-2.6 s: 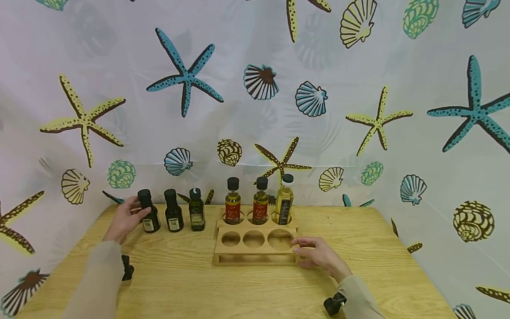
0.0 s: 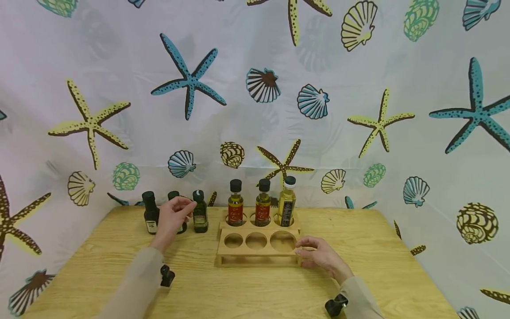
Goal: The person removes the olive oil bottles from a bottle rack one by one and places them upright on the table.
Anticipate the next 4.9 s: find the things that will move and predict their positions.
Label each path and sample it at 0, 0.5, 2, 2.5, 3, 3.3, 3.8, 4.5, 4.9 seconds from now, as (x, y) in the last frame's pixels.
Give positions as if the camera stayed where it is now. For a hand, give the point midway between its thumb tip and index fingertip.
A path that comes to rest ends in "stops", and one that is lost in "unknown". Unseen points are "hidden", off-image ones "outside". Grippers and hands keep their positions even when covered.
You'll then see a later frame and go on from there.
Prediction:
red-label oil bottle: (236, 206) (236, 206) (235, 205) (235, 206) (237, 205) (235, 202) (226, 196) (210, 202) (202, 210)
left hand: (188, 198) (200, 201) (224, 195) (225, 194) (227, 194) (224, 189) (218, 184) (203, 189) (195, 195)

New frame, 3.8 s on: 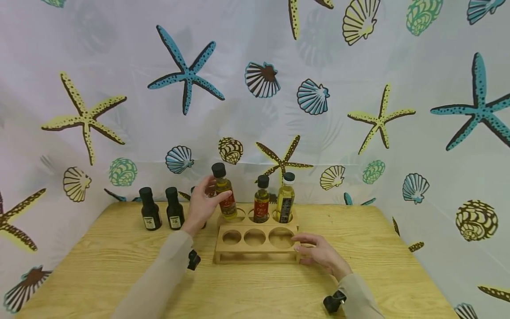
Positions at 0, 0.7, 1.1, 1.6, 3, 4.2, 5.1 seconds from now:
red-label oil bottle: (225, 193) (208, 199) (201, 207) (193, 216) (192, 223) stops
left hand: (217, 181) (201, 185) (193, 191) (186, 199) (185, 206) (181, 205) (175, 191)

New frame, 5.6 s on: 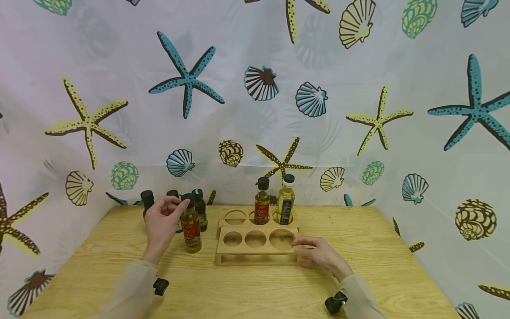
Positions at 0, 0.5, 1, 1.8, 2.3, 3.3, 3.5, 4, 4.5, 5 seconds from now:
left hand: (179, 197) (194, 202) (212, 205) (223, 199) (235, 197) (251, 190) (253, 191) (250, 191) (253, 186) (251, 184)

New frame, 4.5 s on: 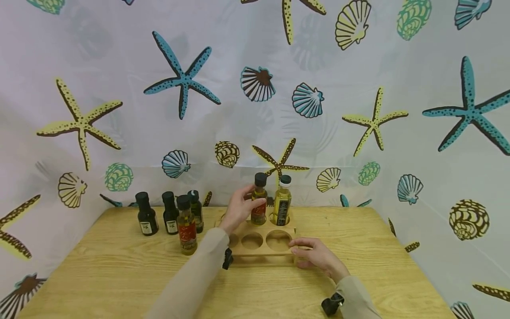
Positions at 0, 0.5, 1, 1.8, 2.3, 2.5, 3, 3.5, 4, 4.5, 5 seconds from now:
red-label oil bottle: (259, 201) (257, 200) (250, 204) (227, 213) (213, 216) (209, 218) (194, 220) (181, 221) (170, 222) (164, 223) (161, 225)
left hand: (249, 187) (247, 185) (244, 189) (219, 192) (206, 196) (203, 198) (188, 200) (176, 200) (165, 201) (159, 202) (158, 204)

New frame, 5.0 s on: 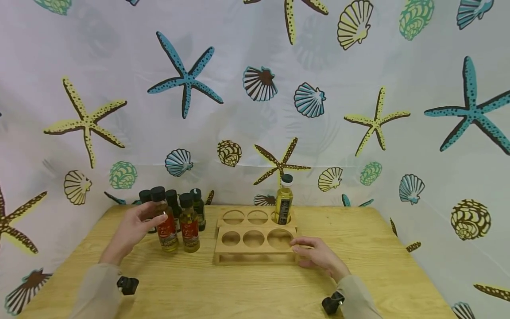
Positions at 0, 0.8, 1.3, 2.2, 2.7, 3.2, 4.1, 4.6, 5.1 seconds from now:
left hand: (161, 202) (159, 206) (157, 208) (147, 195) (152, 195) (162, 193) (194, 195) (211, 197) (224, 198)

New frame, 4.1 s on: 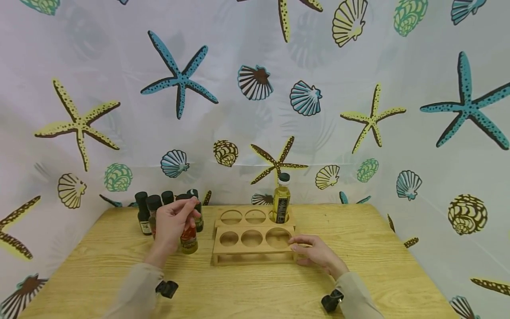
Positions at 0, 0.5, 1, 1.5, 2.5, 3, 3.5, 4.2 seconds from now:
left hand: (190, 196) (208, 197) (221, 198) (231, 197) (253, 194) (258, 191) (264, 187) (268, 185)

